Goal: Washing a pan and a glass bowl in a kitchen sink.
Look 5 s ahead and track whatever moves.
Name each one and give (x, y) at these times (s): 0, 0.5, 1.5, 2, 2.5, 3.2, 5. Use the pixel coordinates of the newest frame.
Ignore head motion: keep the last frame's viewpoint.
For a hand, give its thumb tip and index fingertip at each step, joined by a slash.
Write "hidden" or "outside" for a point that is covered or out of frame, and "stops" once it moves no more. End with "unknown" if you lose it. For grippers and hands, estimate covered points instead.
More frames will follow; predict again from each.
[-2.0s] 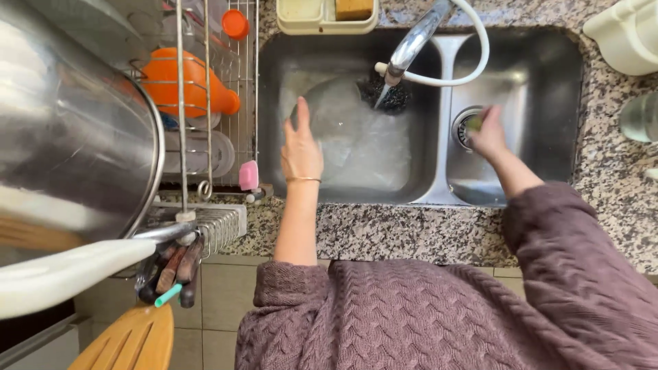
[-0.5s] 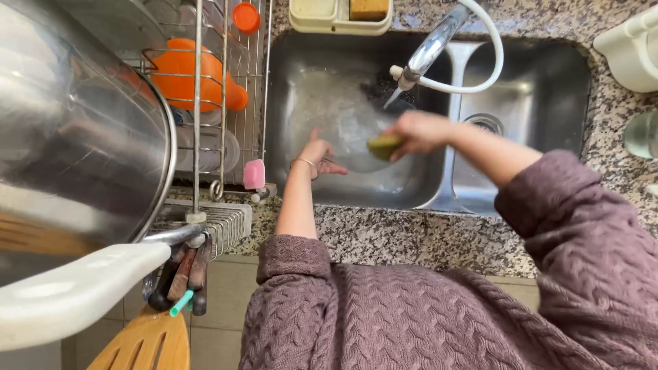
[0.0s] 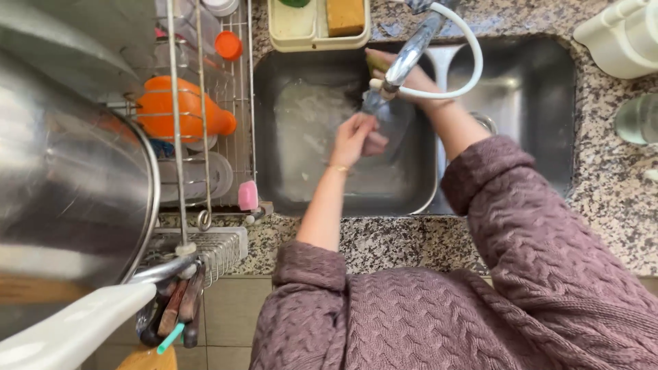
clear glass bowl: (382, 115) (374, 104) (346, 112) (381, 118) (385, 93) (384, 144) hidden
yellow-green sponge: (376, 64) (411, 92) (478, 146) stops
left hand: (366, 117)/(373, 126) (326, 103)/(349, 112) (284, 124)/(303, 131) (332, 102)/(355, 104) (338, 94)/(336, 68) (347, 126)/(370, 131) unknown
right hand: (370, 82)/(367, 57) (418, 97)/(410, 92) (388, 76)/(386, 86) (389, 174)/(393, 168) (344, 137)/(343, 104) (416, 155)/(421, 147) unknown

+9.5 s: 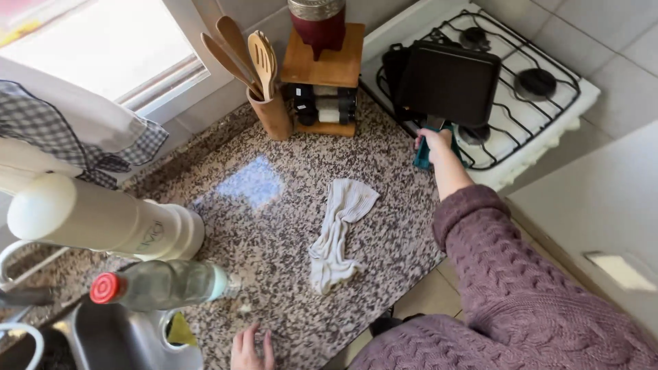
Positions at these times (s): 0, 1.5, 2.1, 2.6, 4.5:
yellow-green sponge: (181, 330) (181, 330) (181, 330) (189, 287) outside
square black pan with teal handle: (448, 84) outside outside outside outside
green dish soap bottle: (33, 325) (33, 325) (33, 325) (33, 325) (69, 301)
left hand: (265, 332)/(255, 324) outside outside outside outside
right hand: (415, 131)/(420, 135) outside (113, 362)/(108, 344) (195, 300)/(206, 280) outside

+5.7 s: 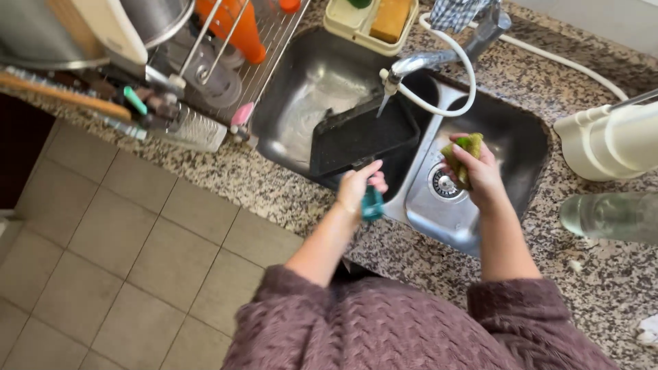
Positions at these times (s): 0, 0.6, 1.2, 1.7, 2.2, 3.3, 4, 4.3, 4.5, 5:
yellow-green sponge: (463, 156) (368, 144) (292, 75) (301, 116) (341, 83) (344, 151) (278, 98) (348, 56) (369, 105) (351, 147)
square black pan with teal handle: (364, 139) (334, 118) (317, 106) (318, 104) (325, 122) (325, 114) (330, 107) (321, 109) (324, 108) (329, 114)
left hand: (375, 162)/(370, 170) (322, 179)/(310, 167) (286, 170)/(282, 152) (289, 164)/(289, 147) (294, 165)/(295, 149) (310, 161)/(306, 153) (276, 167)/(287, 150) (285, 169)/(288, 155) (295, 170)/(293, 157) (306, 177)/(303, 166)
right hand: (454, 147)/(452, 137) (362, 143)/(372, 130) (299, 88)/(304, 72) (316, 128)/(311, 107) (352, 95)/(344, 89) (351, 170)/(348, 148) (286, 121)/(266, 110) (346, 70)/(354, 61) (364, 109)/(377, 99) (367, 158)/(365, 140)

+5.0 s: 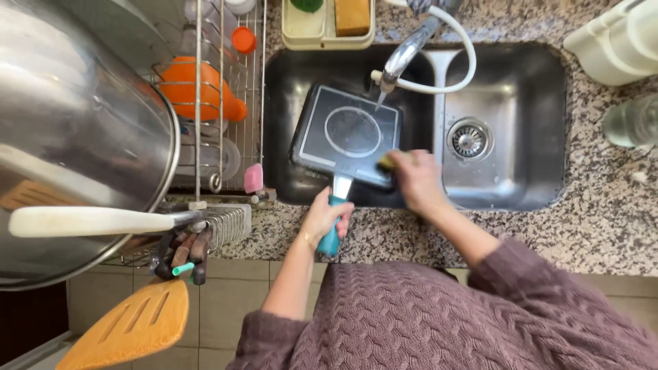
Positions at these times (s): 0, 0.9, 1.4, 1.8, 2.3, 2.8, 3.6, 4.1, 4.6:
yellow-green sponge: (387, 162) (478, 164) (531, 164) stops
square black pan with teal handle: (350, 134) (435, 122) (431, 123) (425, 120) (485, 112) (578, 117) (432, 122) (402, 124) (441, 117)
left hand: (352, 207)/(344, 196) (358, 166)/(365, 146) (350, 151)/(361, 135) (346, 137)/(354, 123) (389, 103)/(393, 100) (439, 136)/(444, 124) (335, 143)/(338, 132) (308, 139)/(315, 138) (348, 134)/(353, 124)
right hand: (404, 165)/(396, 148) (493, 145)/(495, 140) (396, 86)/(439, 64) (412, 123)/(452, 95) (536, 108)/(534, 107) outside (545, 96)/(480, 103) (441, 114)/(439, 122) (495, 131)/(491, 111)

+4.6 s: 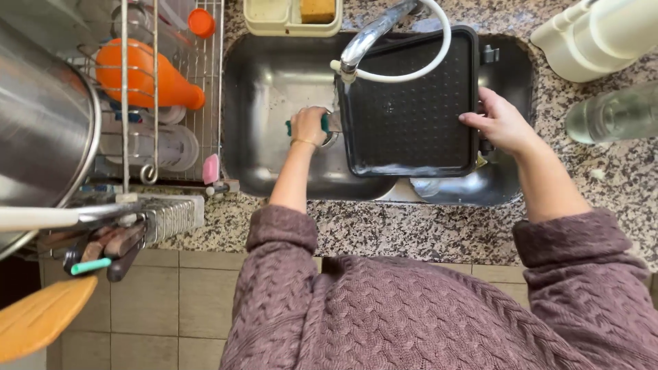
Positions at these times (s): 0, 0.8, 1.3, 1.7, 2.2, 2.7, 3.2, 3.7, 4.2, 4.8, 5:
square black pan with teal handle: (409, 105) (387, 88) (415, 133) (425, 109) (319, 119) (313, 104) (393, 115) (412, 91) (403, 115) (500, 104) (525, 110)
left hand: (318, 123)/(324, 113) (297, 86)/(302, 81) (304, 128)/(303, 122) (333, 168)/(316, 163) (263, 182)/(263, 182) (252, 164)/(246, 153) (310, 159)/(310, 145) (315, 103)/(322, 92) (310, 114)/(314, 104) (415, 140)/(390, 133) (425, 138)/(415, 127)
right hand: (460, 119)/(457, 98) (433, 81)/(427, 84) (477, 114)/(463, 106) (538, 57)/(486, 98) (374, 98)/(372, 84) (358, 81)/(370, 78) (454, 109)/(470, 112) (464, 111)/(475, 120) (460, 136)/(459, 134) (573, 76)/(550, 70) (605, 81)/(568, 83)

